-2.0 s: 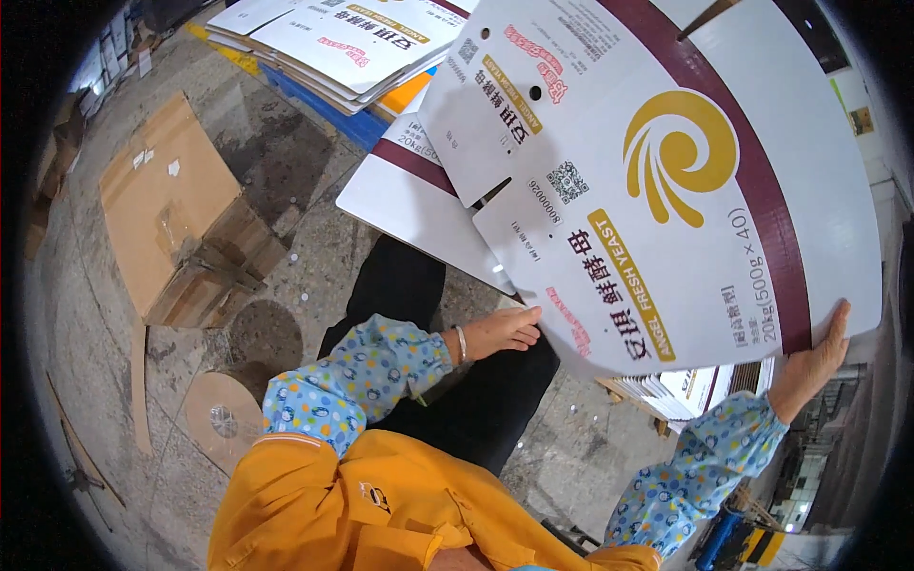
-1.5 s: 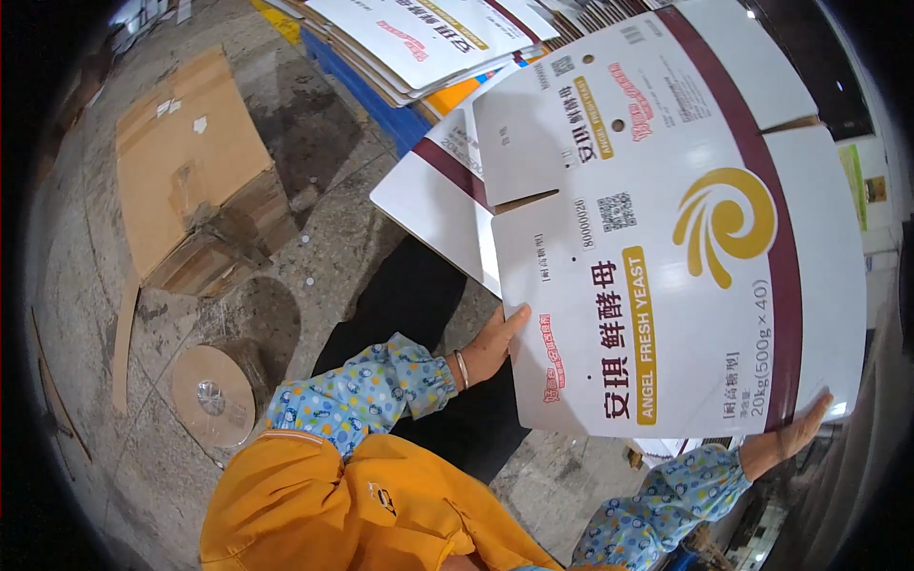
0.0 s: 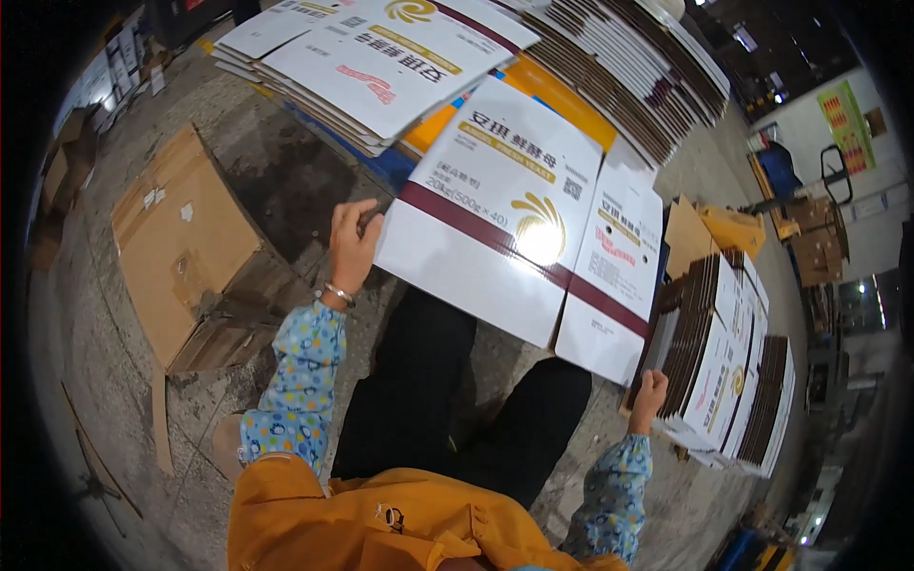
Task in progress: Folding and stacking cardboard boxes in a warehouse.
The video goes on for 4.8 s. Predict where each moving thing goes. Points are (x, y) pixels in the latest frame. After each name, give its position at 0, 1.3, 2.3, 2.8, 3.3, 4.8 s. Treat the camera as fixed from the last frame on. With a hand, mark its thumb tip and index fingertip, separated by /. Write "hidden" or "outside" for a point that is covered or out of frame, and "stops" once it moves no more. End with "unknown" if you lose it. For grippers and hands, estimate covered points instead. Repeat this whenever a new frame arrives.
white printed yeast carton: (528, 221) (561, 252) (553, 238) (594, 213) (684, 253) (670, 262)
left hand: (376, 217)/(370, 204) (416, 302)/(408, 225) (437, 303)/(408, 230) (484, 271)/(448, 196) (553, 138)/(505, 116) (504, 125)/(472, 111)
right hand: (648, 372)/(652, 372) (609, 396)/(655, 370) (635, 390)/(667, 376) (700, 385)/(708, 366) (779, 311)/(772, 308) (785, 340)/(780, 336)

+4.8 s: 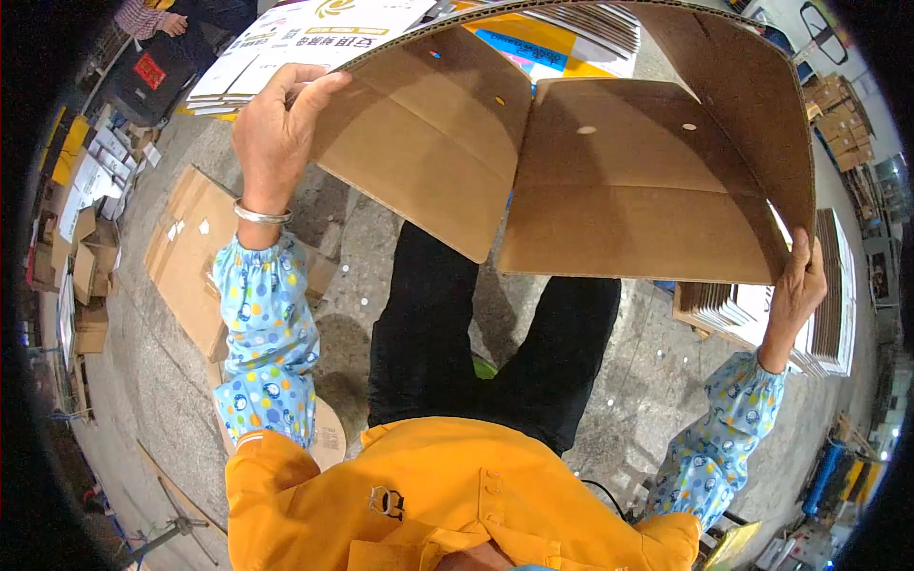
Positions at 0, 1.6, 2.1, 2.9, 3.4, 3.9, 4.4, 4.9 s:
white printed yeast carton: (571, 143) (604, 103) (653, 107) outside (311, 28) (302, 38) (297, 30) (297, 30)
left hand: (338, 75)/(323, 74) outside (548, 180)/(556, 191) (287, 88)/(297, 80) (262, 87)/(250, 97) (368, 105)/(361, 86) (344, 100)/(349, 77) (339, 99)/(346, 76)
right hand: (800, 232)/(795, 228) (847, 280)/(851, 269) unknown

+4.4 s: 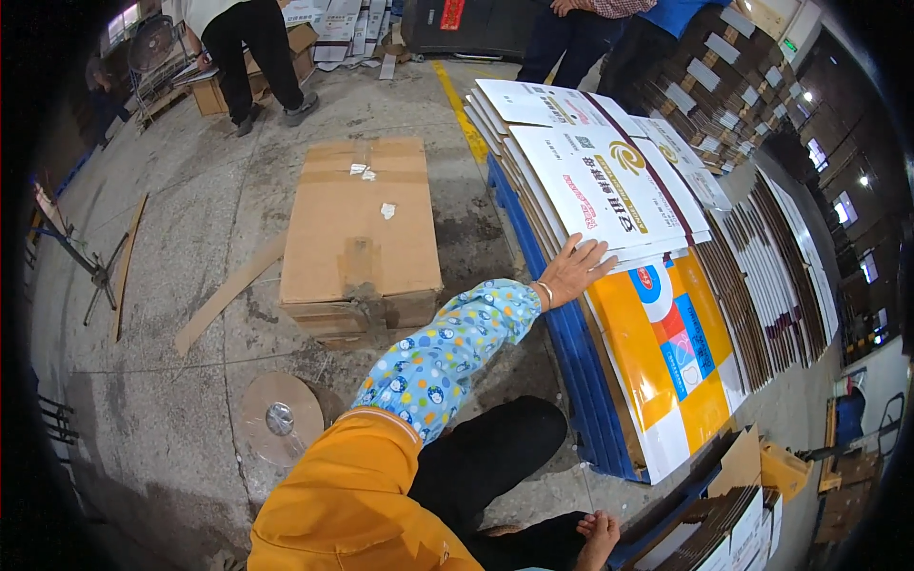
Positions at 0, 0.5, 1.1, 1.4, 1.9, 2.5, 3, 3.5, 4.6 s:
bundle of flat white cartons: (728, 535) (728, 535) (728, 535) (728, 535) (728, 535) (728, 535) (728, 535) outside (699, 527)
left hand: (590, 272)/(612, 263) (587, 266)/(611, 259) (558, 480)/(567, 472) (550, 482)/(554, 474) (548, 488)/(553, 480) (549, 498)/(556, 489) (542, 496)/(552, 488) (538, 492)/(548, 486) (541, 534)/(565, 524)
right hand: (606, 512)/(599, 515) (598, 509)/(592, 512) outside/(743, 541) unknown

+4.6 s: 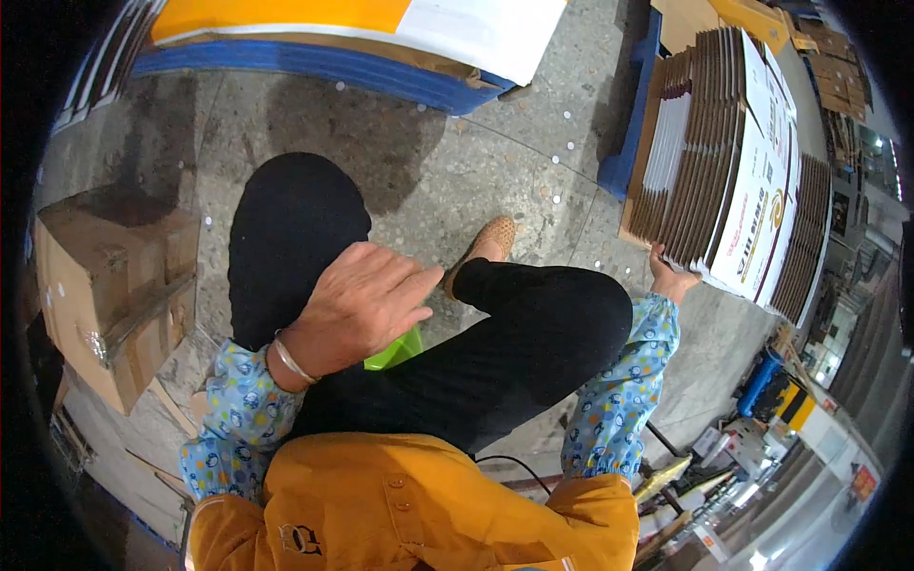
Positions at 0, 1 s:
left hand: (423, 315)/(438, 271) (527, 279)/(537, 239)
right hand: (704, 269)/(687, 247) (685, 213)/(670, 188)

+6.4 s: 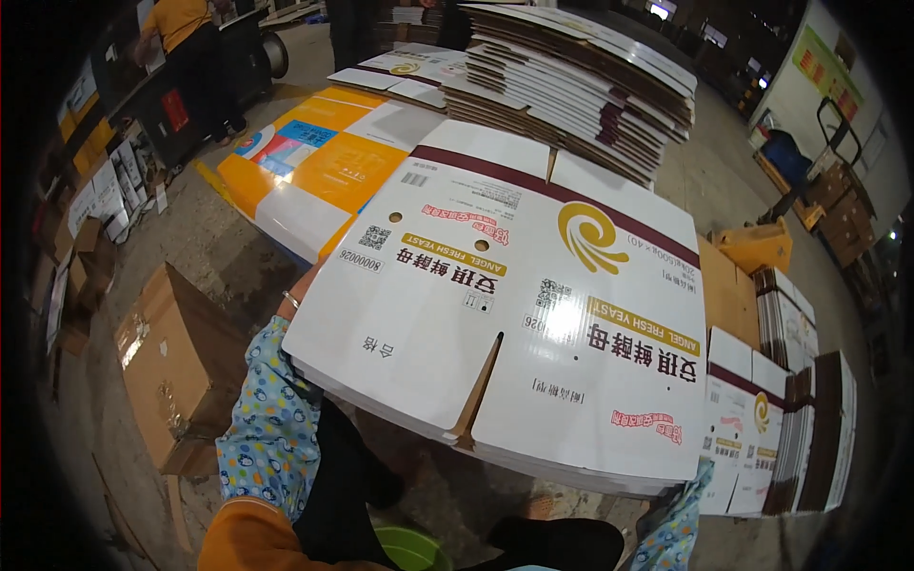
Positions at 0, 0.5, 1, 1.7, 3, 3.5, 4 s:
bundle of flat white cartons: (521, 300) (510, 298) (490, 310) (484, 303) (524, 132) stops
white printed yeast carton: (521, 278) (517, 274) (499, 257) (493, 258) (500, 302) (502, 302) (506, 297)
left hand: (361, 278)/(364, 258) (320, 307)/(339, 301) (292, 258)/(321, 266) (306, 259)/(313, 252) (317, 411)/(280, 308) (317, 400)/(284, 300) (324, 396)/(286, 302)

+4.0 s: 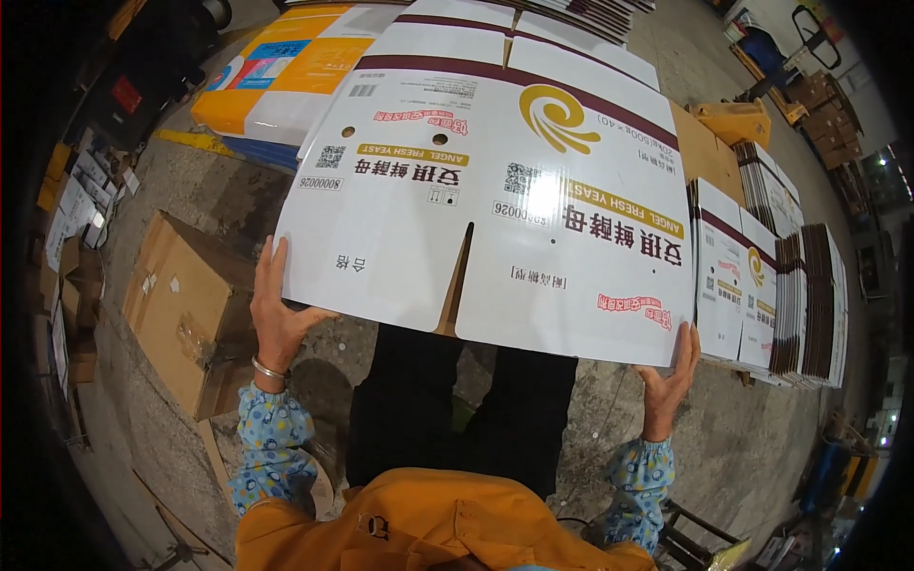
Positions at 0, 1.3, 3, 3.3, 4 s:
left hand: (342, 312)/(286, 240) (334, 315)/(278, 247) (344, 313)/(293, 252) (347, 315)/(286, 254) (302, 254)/(250, 213)
right hand: (627, 363)/(682, 325) (619, 303)/(658, 252) (621, 374)/(678, 323) (630, 372)/(686, 323) (720, 340)/(756, 293)

